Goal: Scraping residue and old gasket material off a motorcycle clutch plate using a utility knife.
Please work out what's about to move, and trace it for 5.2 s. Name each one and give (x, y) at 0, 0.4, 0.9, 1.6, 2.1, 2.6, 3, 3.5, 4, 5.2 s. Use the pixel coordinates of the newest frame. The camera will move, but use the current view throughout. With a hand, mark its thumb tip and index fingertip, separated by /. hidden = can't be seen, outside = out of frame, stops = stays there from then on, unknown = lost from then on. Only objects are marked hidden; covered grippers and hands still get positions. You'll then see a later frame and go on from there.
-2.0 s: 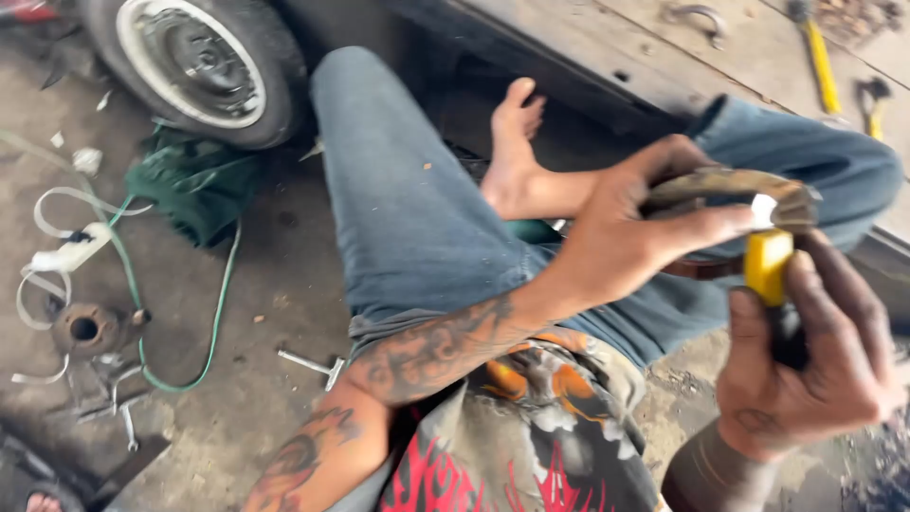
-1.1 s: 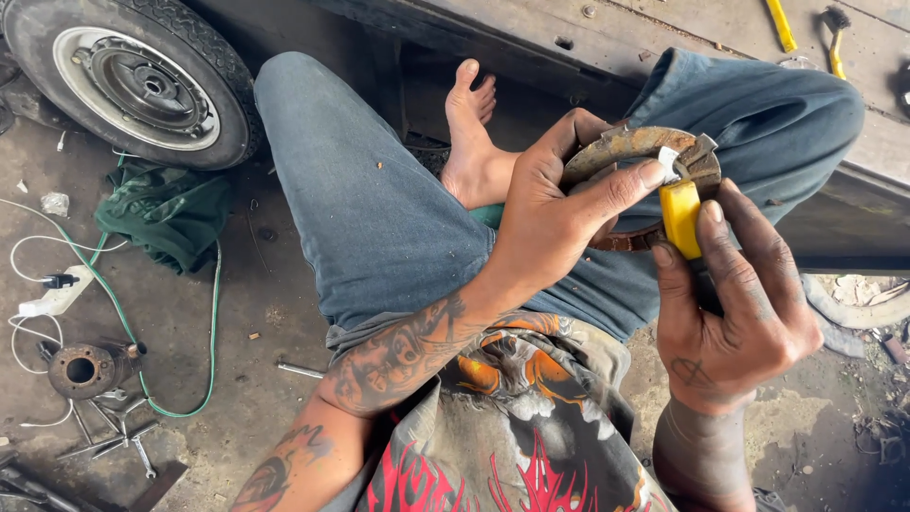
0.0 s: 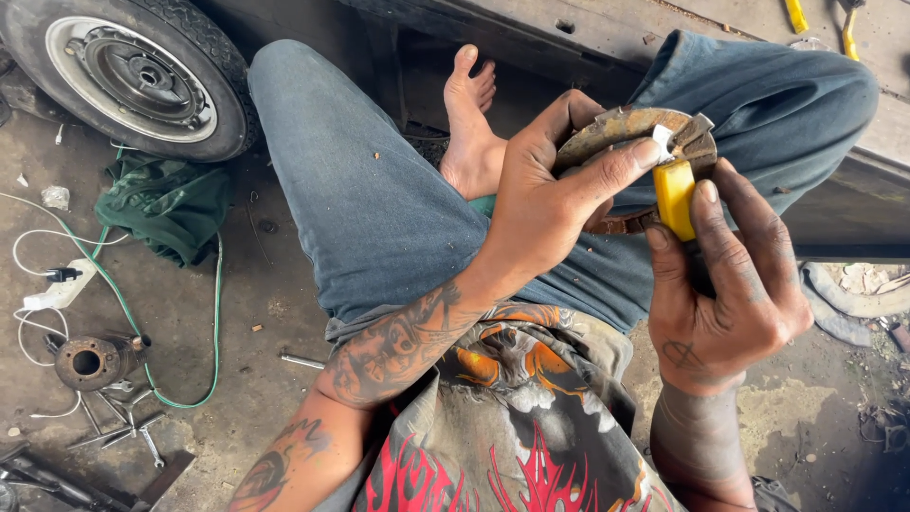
yellow utility knife: (678, 209) (675, 205) (674, 210) (671, 206) (671, 203) (675, 201) (675, 206) (671, 204) (658, 206) (668, 213)
left hand: (652, 145)/(607, 157) (642, 141)/(589, 155) (642, 147)/(610, 153) (640, 145)/(612, 157) (639, 143)/(609, 160) (645, 142)/(610, 158) (639, 149)/(619, 161) (636, 146)/(616, 164) (623, 145)/(615, 154) (642, 149)/(609, 153)
right hand: (662, 220)/(696, 189) (657, 214)/(696, 182) (659, 220)/(694, 192) (653, 216)/(692, 188) (653, 212)/(690, 183) (654, 212)/(699, 180) (657, 214)/(698, 186) (652, 214)/(693, 181) (643, 216)/(678, 185) (650, 222)/(688, 194)

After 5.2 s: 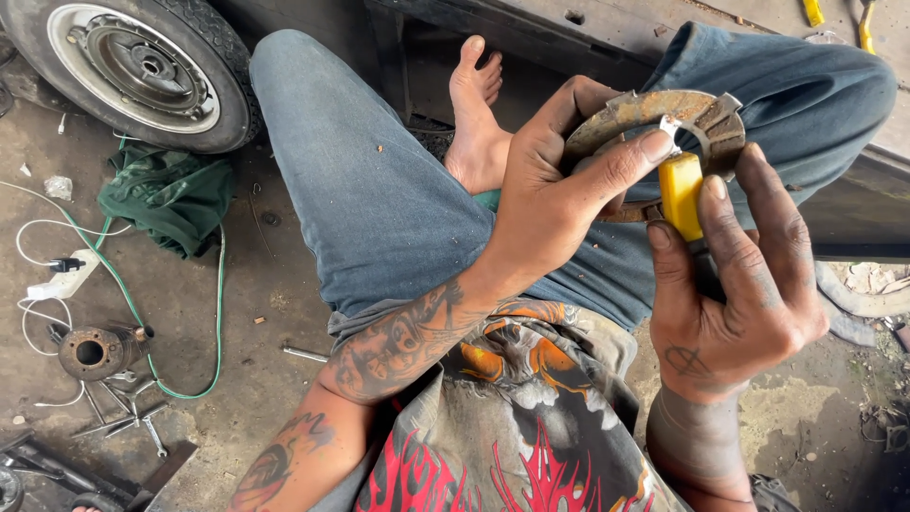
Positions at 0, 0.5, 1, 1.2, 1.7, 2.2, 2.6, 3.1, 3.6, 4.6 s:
worn metal clutch plate ring: (655, 151) (639, 151) (652, 149) (641, 148) (638, 144) (648, 142) (640, 141) (648, 136) (662, 139) outside
yellow utility knife: (684, 206) (679, 198) (681, 199) (678, 193) (672, 186) (670, 188) (667, 185) (661, 184) (889, 237) outside
left hand: (662, 138)/(625, 143) (657, 129)/(596, 149) (658, 130)/(605, 148) (653, 125)/(590, 148) (646, 119)/(591, 145) (644, 122)/(609, 140) (638, 123)/(602, 138) (635, 118)/(607, 132) (652, 93)/(623, 113) outside
right hand: (665, 216)/(705, 186) (655, 210)/(703, 176) (662, 208)/(703, 180) (656, 203)/(701, 173) (651, 195)/(694, 165) (658, 201)/(691, 169) (650, 199)/(687, 167) (648, 196)/(683, 161) (866, 267)/outside outside

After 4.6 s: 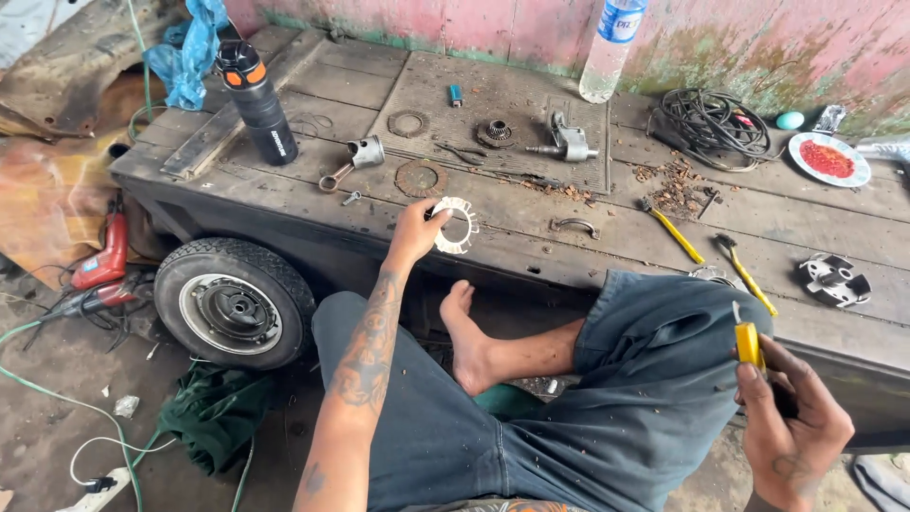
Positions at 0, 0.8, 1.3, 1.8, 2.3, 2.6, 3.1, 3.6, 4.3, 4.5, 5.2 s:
worn metal clutch plate ring: (454, 225) (490, 239) (490, 226) (491, 233) stops
yellow utility knife: (749, 351) (550, 215) (506, 227) (505, 232) stops
left hand: (452, 211)/(438, 198) (485, 228)/(477, 215) (476, 232)/(483, 232) (486, 246)/(481, 230) (489, 250)/(487, 229) stops
right hand: (744, 365)/(764, 337) (547, 221)/(548, 209) (506, 234)/(506, 219) (508, 239)/(507, 224) (509, 243)/(502, 228) (513, 251)/(505, 233) (510, 244)/(503, 232) (509, 245)/(501, 235) (505, 246)/(503, 228) stops

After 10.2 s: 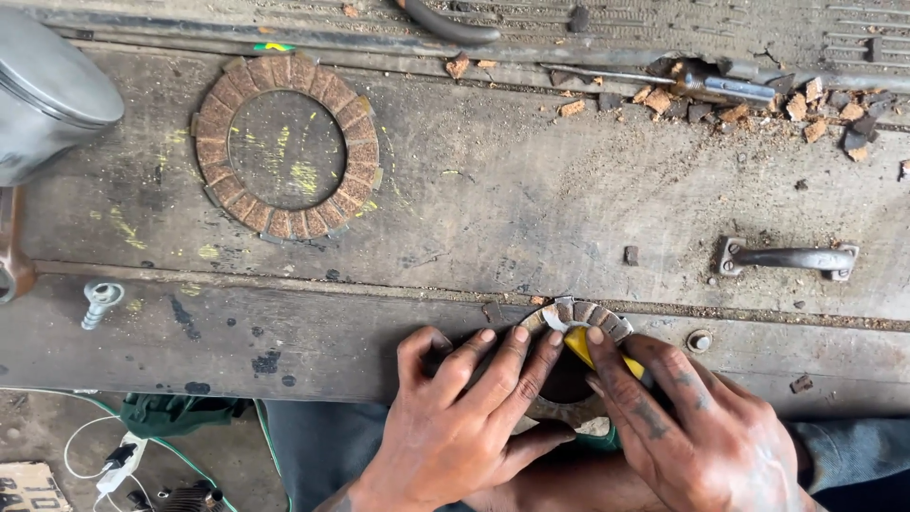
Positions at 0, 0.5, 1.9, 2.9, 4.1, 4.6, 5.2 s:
worn metal clutch plate ring: (570, 361) (570, 359) (572, 362) (571, 362) (570, 416) (579, 452) (606, 466)
yellow utility knife: (596, 351) (596, 353) (596, 352) (597, 363) (652, 331) (625, 441) (799, 421)
left hand: (575, 429)/(555, 336) (573, 428)/(556, 337) (575, 429)/(557, 338) (573, 428)/(556, 348) (571, 447)/(541, 403) (555, 453)/(570, 452) (500, 460)/(463, 472)
right hand: (601, 387)/(595, 332) (603, 391)/(596, 333) (608, 392)/(595, 333) (612, 401)/(595, 349) (639, 346)/(632, 305) (635, 455)/(603, 420) (796, 452)/(782, 383)

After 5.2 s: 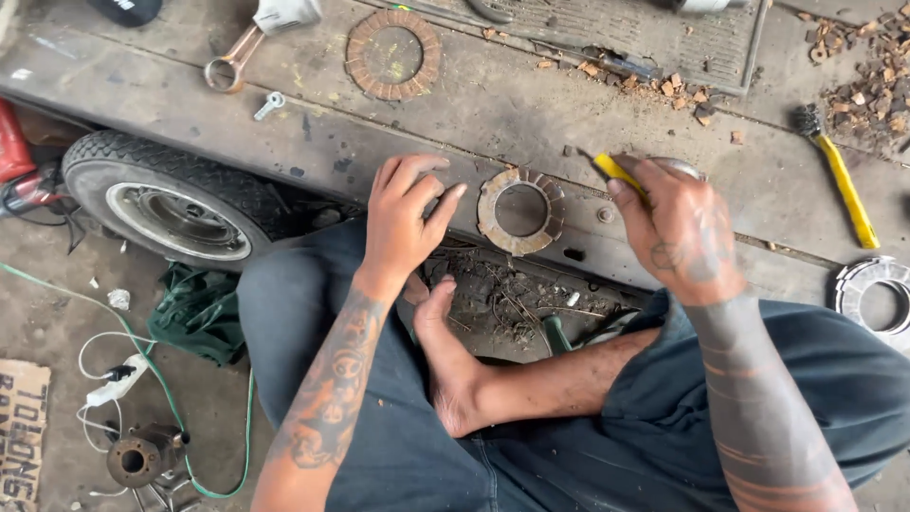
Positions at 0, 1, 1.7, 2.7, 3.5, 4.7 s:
worn metal clutch plate ring: (520, 210) (516, 173) stops
yellow utility knife: (620, 174) (577, 153) (559, 149) (557, 153) hidden (527, 166)
left hand: (461, 185)/(439, 201) (511, 203)/(498, 156) (514, 212)/(499, 161) (516, 207)/(488, 172) (515, 211)/(484, 177) (508, 210)/(482, 173)
right hand: (615, 184)/(615, 159) (537, 163)/(538, 138) (529, 158)/(530, 139) (529, 162)/(527, 144) (524, 170)/(514, 146) (509, 179)/(501, 160)

